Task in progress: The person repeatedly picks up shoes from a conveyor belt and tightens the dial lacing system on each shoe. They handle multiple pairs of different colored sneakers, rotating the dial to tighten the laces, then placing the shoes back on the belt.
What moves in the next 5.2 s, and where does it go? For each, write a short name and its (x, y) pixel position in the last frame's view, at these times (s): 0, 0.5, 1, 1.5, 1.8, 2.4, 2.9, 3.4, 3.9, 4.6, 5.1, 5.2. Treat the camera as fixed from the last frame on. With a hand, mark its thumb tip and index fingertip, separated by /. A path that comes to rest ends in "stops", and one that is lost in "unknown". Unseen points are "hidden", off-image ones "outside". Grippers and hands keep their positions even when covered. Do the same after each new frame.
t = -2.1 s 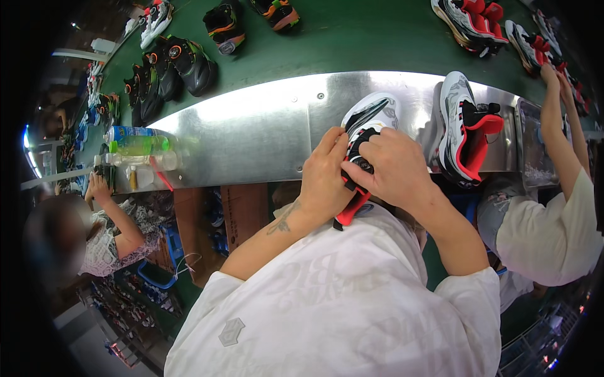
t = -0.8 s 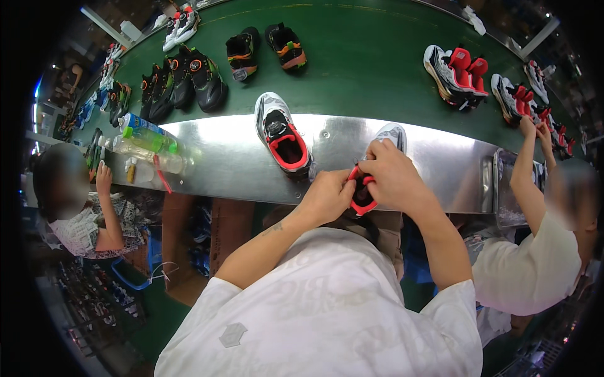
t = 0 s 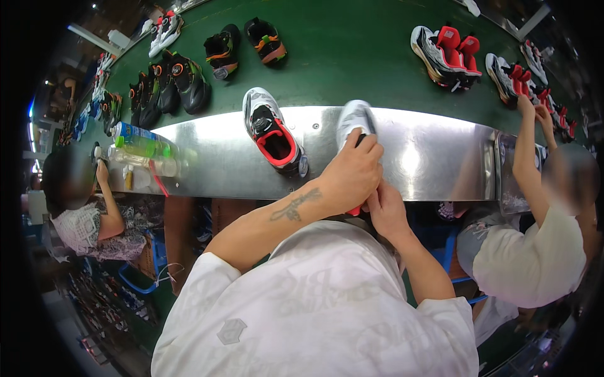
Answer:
white, black and red dial sneaker: (358, 154) (352, 168) (362, 174) (369, 180) (372, 180) (374, 181) (373, 179) (373, 178) (373, 176) (372, 175) (360, 149) (363, 148)
left hand: (365, 178)/(373, 167) (350, 176)/(349, 154) (349, 178)/(352, 168) (353, 186)/(357, 164) (356, 188)/(357, 165) (352, 191)/(356, 165) (354, 190)/(357, 166) (351, 190)/(354, 173) (352, 194)/(355, 165) (353, 193)/(357, 170) (313, 167)/(321, 153) (249, 149)/(256, 132)
right hand: (364, 187)/(364, 188) (363, 168)/(359, 156) (368, 183)/(380, 175) (364, 188)/(382, 182) (368, 191)/(386, 184) (364, 193)/(383, 192) (364, 191)/(378, 181) (373, 194)/(382, 179) (358, 187)/(383, 192) (354, 178)/(379, 191) (352, 207)/(352, 175) (353, 201)/(343, 170)

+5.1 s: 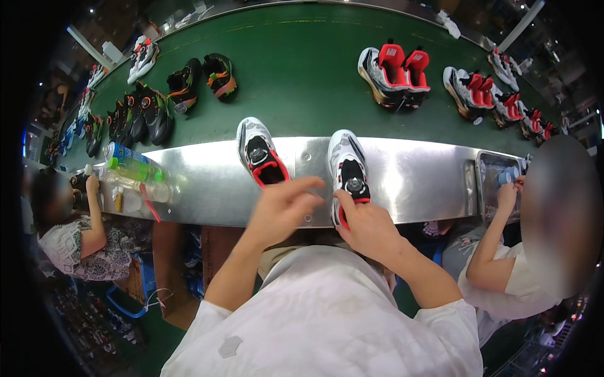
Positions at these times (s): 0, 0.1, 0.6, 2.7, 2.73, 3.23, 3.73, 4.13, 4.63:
white, black and red dial sneaker: (261, 157) (261, 157) (266, 124) (272, 80) stops
white, black and red dial sneaker: (348, 177) (351, 176) (303, 112) (306, 79) stops
white, black and red dial sneaker: (382, 76) (382, 76) (382, 76) (358, 190) (358, 192) (358, 201) (339, 198) (344, 199) (349, 194)
left hand: (304, 196)/(311, 181) (244, 178)/(250, 163) (246, 163)/(249, 156) (339, 196)/(345, 176) (338, 195)/(344, 173) (366, 226)/(373, 214) (351, 219)/(358, 208) (343, 218)/(347, 189) (338, 202)/(337, 183)
right hand: (341, 231)/(340, 202) (341, 226)/(331, 197) (282, 167)/(290, 144) (366, 214)/(345, 193) (367, 216)/(345, 190) (366, 231)/(370, 218) (347, 220)/(355, 215) (371, 224)/(374, 220) (341, 199)/(359, 194)

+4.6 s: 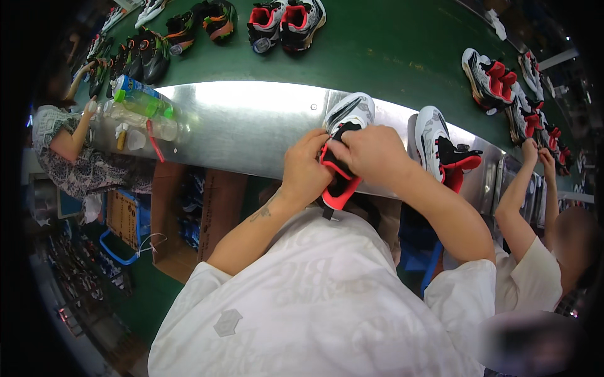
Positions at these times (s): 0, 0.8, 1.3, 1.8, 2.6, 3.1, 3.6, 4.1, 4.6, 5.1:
white, black and red dial sneaker: (344, 151) (346, 155) (345, 156) (338, 156) (337, 156) (344, 162) (344, 161) (347, 160) (300, 118) (275, 111)
white, black and red dial sneaker: (441, 153) (441, 153) (441, 153) (441, 153) (441, 153) (441, 153) (441, 153) (441, 153) (443, 161) (399, 150)
left hand: (331, 157)/(333, 137) (329, 158)/(330, 135) (330, 166)/(329, 138) (325, 166)/(331, 133) (328, 166)/(333, 141) (340, 169)/(332, 153) (334, 168)/(334, 151) (332, 168)/(331, 152) (283, 132)/(293, 118) (370, 171)/(357, 152)
right hand: (335, 154)/(355, 153) (339, 158)/(358, 154) (336, 155)/(355, 148) (336, 162)/(352, 155) (335, 156)/(353, 152) (351, 182)/(368, 179) (336, 162)/(358, 167) (340, 189)/(361, 170) (450, 165)/(445, 135) (404, 152)/(401, 138)

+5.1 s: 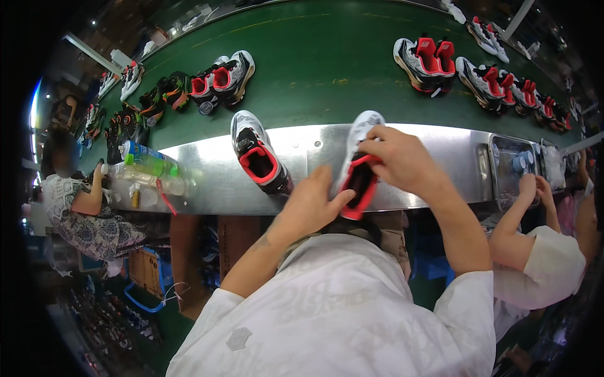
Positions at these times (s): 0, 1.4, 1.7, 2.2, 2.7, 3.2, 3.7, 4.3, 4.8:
white, black and red dial sneaker: (361, 164) (368, 177) (369, 176) (375, 177) (379, 178) (383, 180) (386, 179) (392, 178) (393, 179)
left hand: (347, 190)/(333, 176) (361, 191)/(355, 162) (356, 188)/(360, 177) (368, 189)/(363, 183) (372, 192)/(367, 182) (376, 193)/(372, 181) (379, 193)/(379, 174) (382, 196)/(385, 175) (384, 198)/(386, 178)
right hand: (373, 164)/(366, 152) (385, 169)/(380, 162) (369, 184)/(374, 177) (371, 184)/(381, 174) (376, 188)/(388, 177) (384, 195)/(401, 191) (386, 188)/(400, 182) (397, 187)/(404, 176) (387, 182)/(408, 189)

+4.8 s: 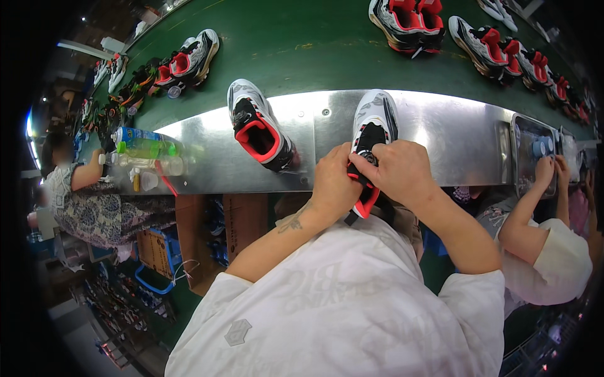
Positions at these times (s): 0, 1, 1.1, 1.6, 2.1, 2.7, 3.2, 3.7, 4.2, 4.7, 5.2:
white, black and red dial sneaker: (258, 126) (289, 112) (291, 104) (286, 25) stops
white, black and red dial sneaker: (371, 152) (328, 97) (330, 87) (328, 14) stops
white, black and red dial sneaker: (395, 22) (395, 22) (395, 22) (381, 17) (396, 77) (399, 146) (408, 151) (409, 154) (416, 156) stops
white, black and red dial sneaker: (428, 23) (428, 23) (428, 23) (416, 11) (433, 72) (485, 133) (511, 146) stops
left hand: (357, 174)/(358, 152) (262, 119)/(267, 111) (255, 121)/(264, 114) (275, 127)/(273, 122) (283, 118)/(278, 114) (382, 159)/(378, 143) (385, 165)/(380, 142) (406, 173)/(411, 165) (389, 161)/(384, 123) (385, 163)/(383, 144) (391, 163)/(388, 141)
right hand: (354, 158)/(382, 166) (323, 157)/(303, 132) (319, 151)/(317, 129) (377, 36)/(376, 22) (423, 110)/(417, 92) (463, 174)/(467, 136) (396, 168)/(384, 157) (410, 170)/(410, 176) (437, 165)/(427, 156) (403, 161)/(417, 156) (408, 165)/(414, 151)

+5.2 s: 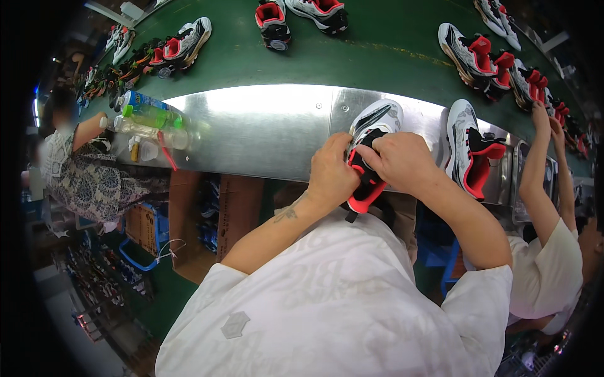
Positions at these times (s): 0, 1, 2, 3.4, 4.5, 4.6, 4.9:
white, black and red dial sneaker: (371, 156) (376, 156) (375, 155) (379, 157) (384, 158) stops
left hand: (352, 160)/(351, 138) (361, 167)/(360, 136) (361, 173)/(360, 135) (365, 169)/(367, 136) (367, 176)/(371, 134) stops
right hand: (369, 164)/(377, 151) (368, 159)/(385, 151) (368, 164)/(384, 154) (381, 169)/(383, 151) (377, 166)/(393, 163) (375, 164)/(393, 165) (372, 165)/(393, 172)

